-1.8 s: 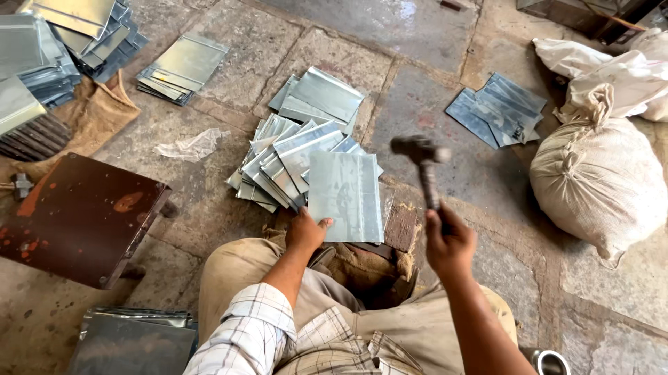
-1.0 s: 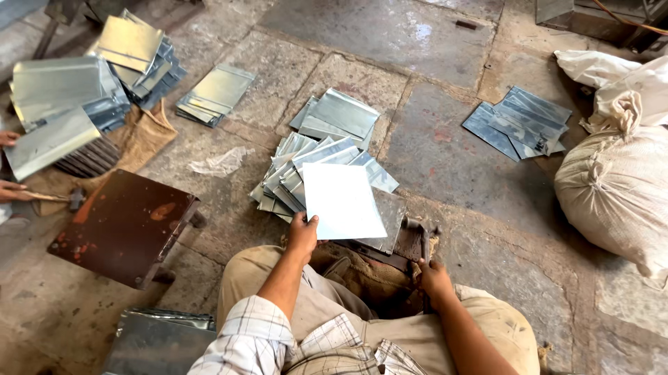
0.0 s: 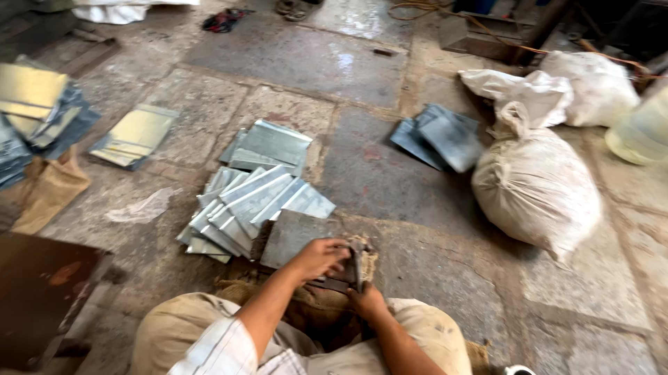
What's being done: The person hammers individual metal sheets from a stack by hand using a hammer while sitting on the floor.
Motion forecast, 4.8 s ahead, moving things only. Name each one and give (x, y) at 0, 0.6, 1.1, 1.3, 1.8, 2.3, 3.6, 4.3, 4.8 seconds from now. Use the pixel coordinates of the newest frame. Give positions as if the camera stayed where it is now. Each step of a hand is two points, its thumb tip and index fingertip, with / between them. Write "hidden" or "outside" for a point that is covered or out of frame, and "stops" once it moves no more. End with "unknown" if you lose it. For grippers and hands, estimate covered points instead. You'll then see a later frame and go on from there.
hammer: (358, 262) (353, 274) (359, 277) (358, 277) (357, 271) (353, 262) (336, 239) (336, 239) (342, 257)
galvanized metal sheet: (257, 196) (257, 196) (257, 196) (246, 191) (249, 195) (242, 187) (262, 259) (305, 228) (262, 240)
left hand: (344, 250)/(344, 243) (227, 238)/(230, 246) (249, 230)/(241, 218) (248, 227)/(242, 219) (244, 224)/(242, 223) (239, 214)/(239, 212) (216, 180)/(219, 180) (284, 246)/(287, 253) (246, 249)/(242, 247)
right hand: (347, 289)/(358, 287) (340, 304)/(351, 306) (341, 308)/(352, 316) (342, 307)/(351, 316) (338, 300)/(348, 307) (335, 293)/(348, 292) (320, 261)/(321, 253) (346, 242)/(332, 242) (330, 273)/(340, 272)

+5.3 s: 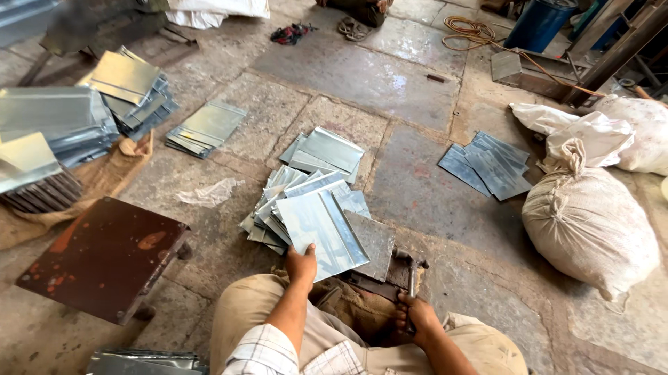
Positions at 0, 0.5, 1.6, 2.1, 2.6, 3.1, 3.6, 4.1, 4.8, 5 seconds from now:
hammer: (412, 279) hidden (390, 266) (601, 317) (499, 189) (389, 250) (588, 323) (559, 178) (501, 202) (602, 247)
galvanized metal sheet: (322, 233) (318, 232) (317, 230) (321, 234) (321, 232) (325, 231) (328, 236) (331, 238) (335, 235) (336, 239)
right hand: (399, 294)/(403, 303) (582, 276)/(568, 265) (402, 307)/(406, 307) (506, 276)/(497, 281) (470, 255)/(473, 258) (402, 297)/(404, 293) (468, 261)/(468, 260) (514, 237)/(494, 241) (455, 254)/(453, 255) (522, 244)/(517, 237)

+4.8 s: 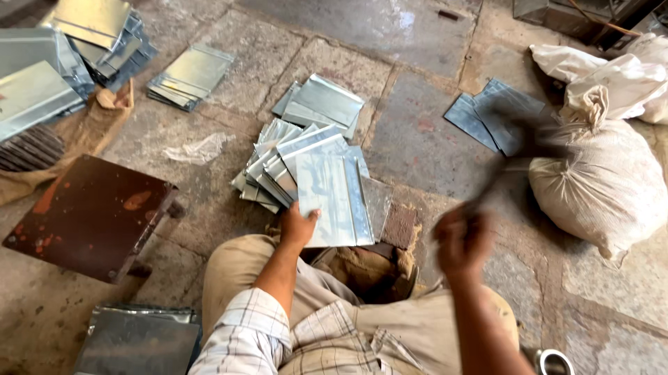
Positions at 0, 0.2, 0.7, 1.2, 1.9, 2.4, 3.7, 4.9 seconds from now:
hammer: (511, 161) (625, 210) (410, 171) (397, 213) (480, 238) (607, 209) (461, 163) (402, 207)
galvanized metal sheet: (334, 200) (335, 204) (336, 210) (340, 214) (337, 219) (342, 222) (337, 225) (340, 228)
right hand: (457, 220)/(455, 221) (532, 210)/(528, 201) (415, 214)/(416, 220) (415, 232)/(408, 237) (427, 232)/(427, 228) (562, 225)/(533, 206) (449, 212)/(446, 222) (415, 223)/(416, 231)

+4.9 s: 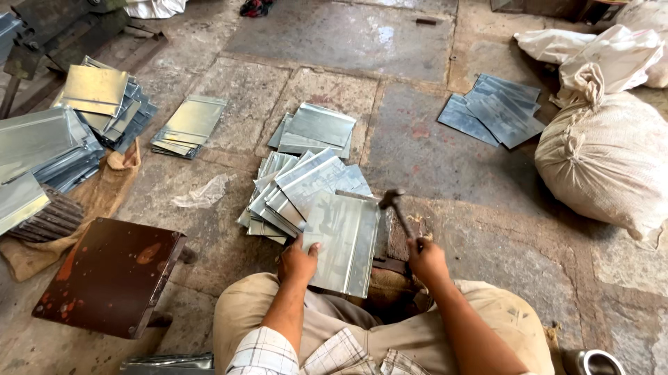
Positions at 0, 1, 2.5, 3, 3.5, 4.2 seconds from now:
hammer: (399, 214) (430, 135) (554, 210) (409, 185) (382, 233) (400, 195)
galvanized metal sheet: (340, 243) (337, 236) (309, 215) (308, 212) (311, 216) (315, 221)
left hand: (317, 243)/(302, 232) (319, 243)/(304, 237) (304, 221)/(276, 226) (306, 221)/(274, 225) (307, 221)/(280, 226) (311, 224)/(282, 227)
right hand: (414, 228)/(417, 236) (438, 195)/(435, 193) (599, 237)/(591, 226) (414, 227)/(417, 232) (394, 255)/(401, 259) (406, 228)/(411, 234)

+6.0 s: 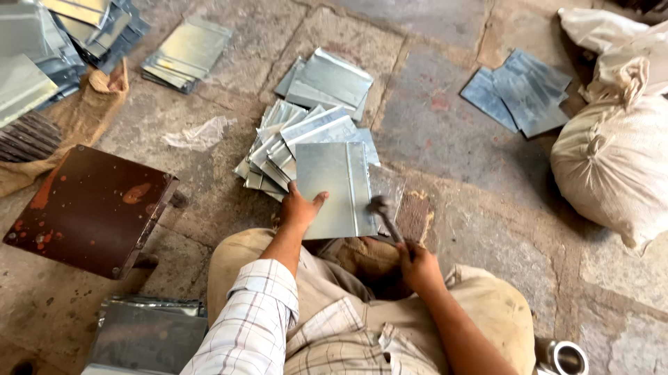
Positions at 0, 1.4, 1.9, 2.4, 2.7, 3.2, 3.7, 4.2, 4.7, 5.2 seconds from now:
hammer: (386, 219) (387, 216) (595, 267) (528, 149) (476, 222) (614, 205) (431, 167) (394, 215) (595, 234) (535, 116)
galvanized metal sheet: (334, 191) (336, 193) (338, 197) (336, 195) (339, 198) (340, 204) stops
left hand: (327, 194)/(295, 182) (329, 197)/(298, 183) (332, 202)/(298, 185) (330, 202)/(298, 184) (331, 204)/(297, 186) (331, 207)/(300, 187) (328, 212)/(297, 182) stops
right hand: (414, 237)/(411, 241) (407, 236)/(409, 237) (522, 251)/(513, 231) (505, 218)/(496, 203) (450, 236)/(442, 227) (553, 229)/(542, 212) (440, 212)/(442, 206) (412, 238)/(414, 233) (500, 232)/(494, 226) (495, 187)/(490, 179)

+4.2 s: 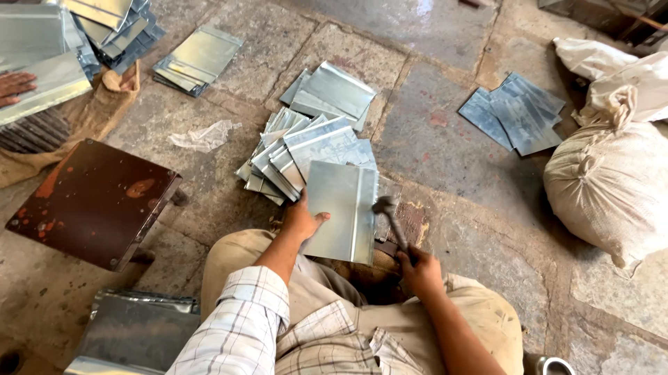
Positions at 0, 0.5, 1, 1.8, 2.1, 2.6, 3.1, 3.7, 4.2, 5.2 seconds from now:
hammer: (392, 221) (582, 239) (528, 128) (596, 164) (404, 202) (510, 191) (568, 126) (505, 126) (414, 178) (479, 150)
right hand: (409, 243)/(412, 238) (494, 236)/(488, 230) (490, 193)/(486, 186) (515, 208)/(509, 190) (414, 222)/(414, 226) (460, 217)/(453, 220) (506, 188)/(504, 180) (483, 183)/(479, 182) (421, 212)/(427, 210) (447, 189)/(445, 191)

